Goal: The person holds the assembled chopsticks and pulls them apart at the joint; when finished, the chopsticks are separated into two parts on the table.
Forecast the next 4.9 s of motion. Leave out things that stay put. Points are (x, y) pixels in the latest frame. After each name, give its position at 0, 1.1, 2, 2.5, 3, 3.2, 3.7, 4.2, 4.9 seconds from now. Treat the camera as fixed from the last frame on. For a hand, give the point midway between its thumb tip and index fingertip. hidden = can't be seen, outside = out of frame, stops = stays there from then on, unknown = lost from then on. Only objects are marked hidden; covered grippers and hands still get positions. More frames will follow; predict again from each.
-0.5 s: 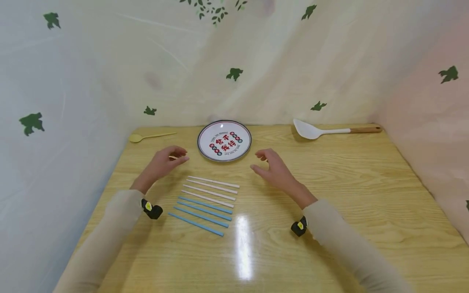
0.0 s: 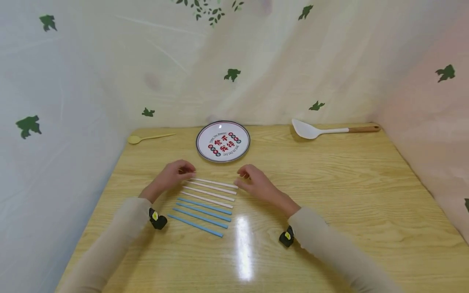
pale pink two-piece chopstick: (214, 183) (220, 175) (232, 172) (235, 171) (295, 154) (300, 156) (302, 158) (292, 155) (283, 155)
left hand: (195, 172) (205, 172) (227, 172) (229, 171) unknown
right hand: (237, 177) (240, 177) (238, 173) (243, 172) (298, 157) (306, 159) (308, 159) (298, 156) (289, 155)

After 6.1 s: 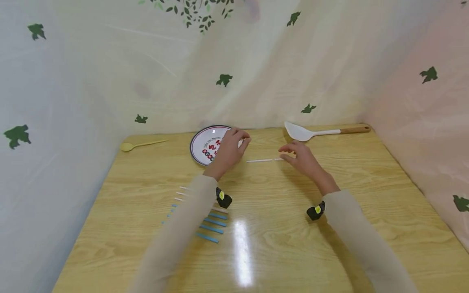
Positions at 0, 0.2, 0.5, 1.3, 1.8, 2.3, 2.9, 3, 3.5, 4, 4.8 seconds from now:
pale pink two-piece chopstick: (185, 187) (185, 187) (185, 187) (185, 187) (198, 196) (207, 188) (216, 183) (218, 182) (224, 180) (285, 162) (285, 166)
left hand: (250, 139) (230, 141) (206, 153) (196, 190) (197, 188) (209, 184) (220, 180) (222, 179) (225, 177) (178, 171) (253, 168)
right hand: (280, 154) (274, 157) (262, 166) (228, 196) (228, 196) (226, 183) (228, 181) (229, 179) (236, 178) (290, 162) (293, 164)

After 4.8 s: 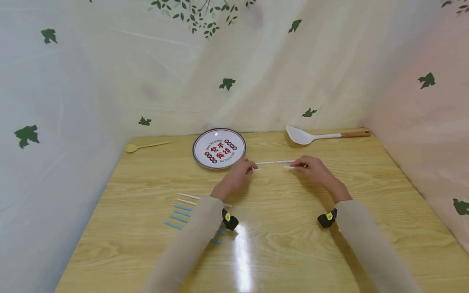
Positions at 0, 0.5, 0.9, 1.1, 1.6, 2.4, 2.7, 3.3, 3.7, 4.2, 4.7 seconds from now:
pale pink two-piece chopstick: (195, 197) (195, 197) (195, 197) (195, 197) (195, 197) (195, 197) (195, 197) (195, 197) (195, 197) (202, 204) (217, 193)
left hand: (255, 170) (266, 170) (266, 169) (266, 168) (267, 168) (266, 160) (245, 148) (194, 178) (197, 194) (198, 198) (213, 190)
right hand: (294, 167) (290, 168) (289, 168) (289, 167) (289, 167) (289, 164) (283, 163) (248, 185) (228, 202) (228, 206) (232, 190)

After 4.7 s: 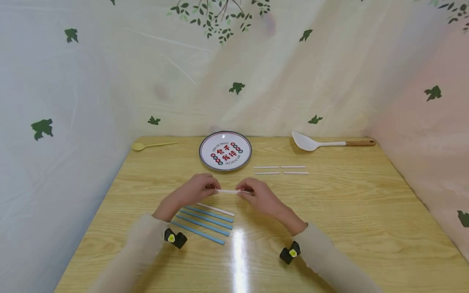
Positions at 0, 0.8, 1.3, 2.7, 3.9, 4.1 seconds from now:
pale pink two-piece chopstick: (229, 191) (239, 185) (288, 174) (291, 179) stops
left hand: (219, 191) (232, 186) (194, 174) (271, 179) stops
right hand: (238, 192) (244, 188) (287, 177) (298, 179) stops

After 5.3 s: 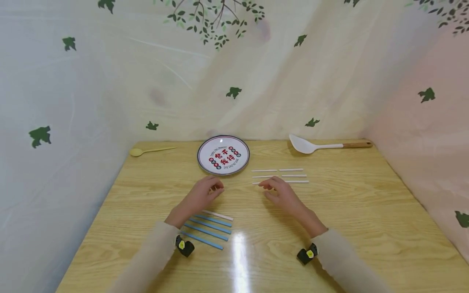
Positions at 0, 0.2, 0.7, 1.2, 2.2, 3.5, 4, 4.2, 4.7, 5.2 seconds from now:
pale pink two-piece chopstick: (209, 212) (209, 212) (209, 212) (211, 213) (235, 193) (244, 193) (246, 192) (247, 192) (306, 177) (296, 184)
left hand: (225, 189) (210, 193) (193, 206) (196, 207) (231, 194) (239, 193) (240, 192) (237, 190) (206, 178) (255, 186)
right hand: (262, 189) (251, 194) (230, 215) (230, 219) (240, 195) (250, 195) (253, 195) (257, 193) (310, 179) (303, 184)

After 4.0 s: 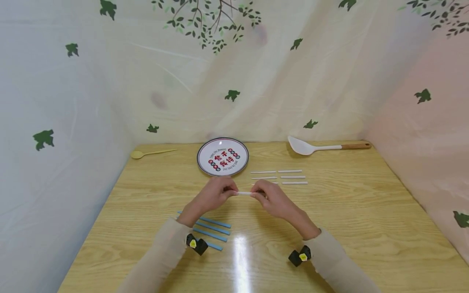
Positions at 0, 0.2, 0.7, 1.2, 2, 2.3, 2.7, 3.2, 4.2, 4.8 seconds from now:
pale pink two-piece chopstick: (244, 193) (244, 193) (302, 178) (293, 185) (286, 189) stops
left hand: (238, 193) (236, 191) (205, 179) (254, 187) (268, 187) (268, 187) (269, 187) (267, 185) (193, 204) (198, 215)
right hand: (252, 195) (255, 193) (308, 180) (301, 185) (296, 189) (295, 189) (295, 188) (296, 186) (257, 199) (228, 224)

